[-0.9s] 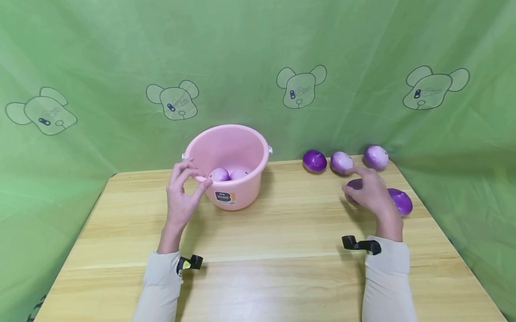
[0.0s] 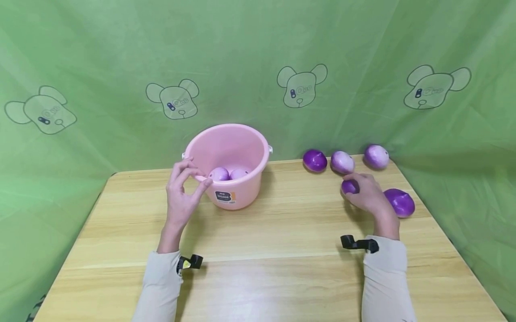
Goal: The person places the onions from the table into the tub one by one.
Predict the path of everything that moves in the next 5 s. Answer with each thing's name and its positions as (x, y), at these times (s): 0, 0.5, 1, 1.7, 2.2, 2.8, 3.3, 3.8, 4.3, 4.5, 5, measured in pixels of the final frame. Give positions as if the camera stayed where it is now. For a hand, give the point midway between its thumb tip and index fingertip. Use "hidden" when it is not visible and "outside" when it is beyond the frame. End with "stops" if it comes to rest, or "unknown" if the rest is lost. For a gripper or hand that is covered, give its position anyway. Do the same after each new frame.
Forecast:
purple onion: (352, 190) (350, 189) (348, 188) (339, 184) (328, 185) (324, 179) (318, 175) (315, 170) (307, 168) (302, 164) (295, 155)
right hand: (356, 186) (353, 186) (352, 185) (341, 180) (332, 181) (329, 175) (323, 172) (319, 168) (310, 167) (306, 163) (298, 155)

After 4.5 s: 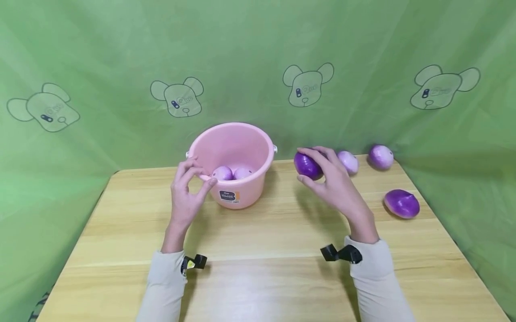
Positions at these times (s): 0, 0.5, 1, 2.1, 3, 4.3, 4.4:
purple onion: (309, 165) (303, 156) (291, 151) (268, 145) (251, 154) (245, 173) (245, 173)
right hand: (312, 163) (304, 155) (292, 149) (269, 146) (255, 154) (253, 159) (253, 160)

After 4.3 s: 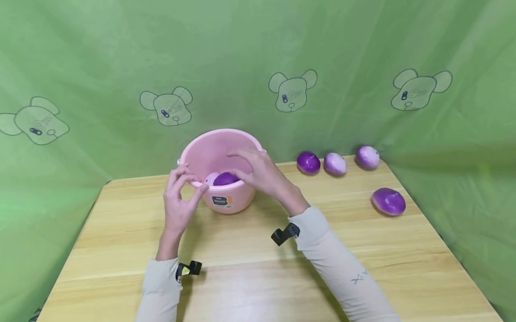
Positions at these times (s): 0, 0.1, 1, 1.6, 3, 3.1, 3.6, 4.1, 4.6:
right hand: (242, 163) (242, 164) (260, 164) (286, 171) (352, 163) (356, 163) (377, 161) (392, 160) (399, 163)

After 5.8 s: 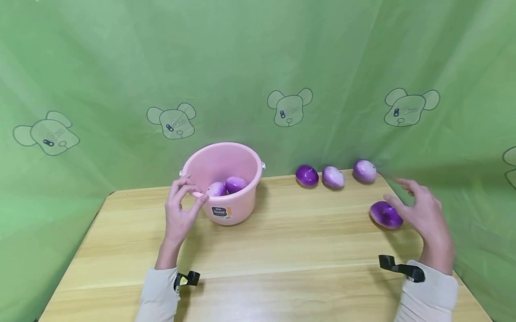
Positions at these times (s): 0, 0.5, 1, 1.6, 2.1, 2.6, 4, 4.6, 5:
purple onion: (386, 215) (386, 215) (386, 215) (383, 211) (381, 211) (382, 209) (371, 197) (365, 193) (361, 192)
right hand: (400, 187) (396, 194) (391, 198) (387, 205) (385, 207) (384, 204) (374, 191) (368, 188) (363, 186)

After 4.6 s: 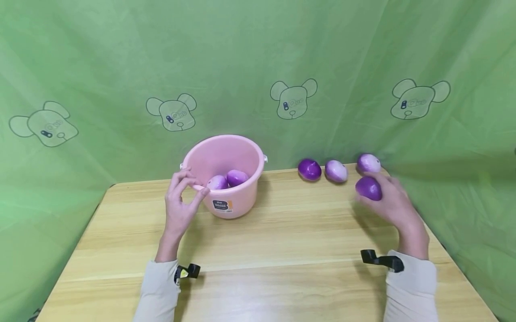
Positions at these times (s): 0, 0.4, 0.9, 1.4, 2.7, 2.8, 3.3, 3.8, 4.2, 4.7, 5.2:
purple onion: (369, 189) (365, 187) (359, 185) (350, 183) (332, 182) (330, 182) (320, 179) (310, 175) (302, 173) (297, 170) (284, 166)
right hand: (372, 183) (367, 182) (362, 180) (352, 179) (334, 178) (333, 179) (323, 175) (313, 174) (307, 173) (301, 168) (288, 165)

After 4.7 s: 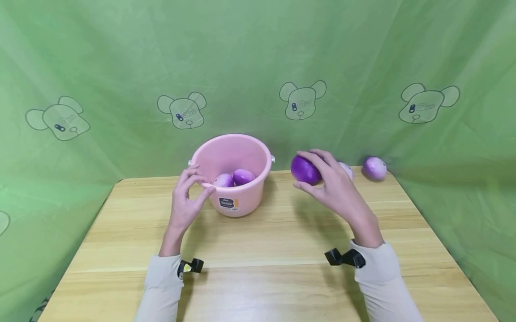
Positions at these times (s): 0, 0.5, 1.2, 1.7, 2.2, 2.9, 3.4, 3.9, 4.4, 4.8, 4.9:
purple onion: (306, 170) (294, 166) (273, 161) (260, 160) (250, 158) (244, 161) (240, 164) (247, 178) stops
right hand: (308, 168) (295, 165) (276, 161) (266, 158) (254, 156) (248, 160) (245, 165) (245, 168) (249, 166) (260, 158) (267, 155)

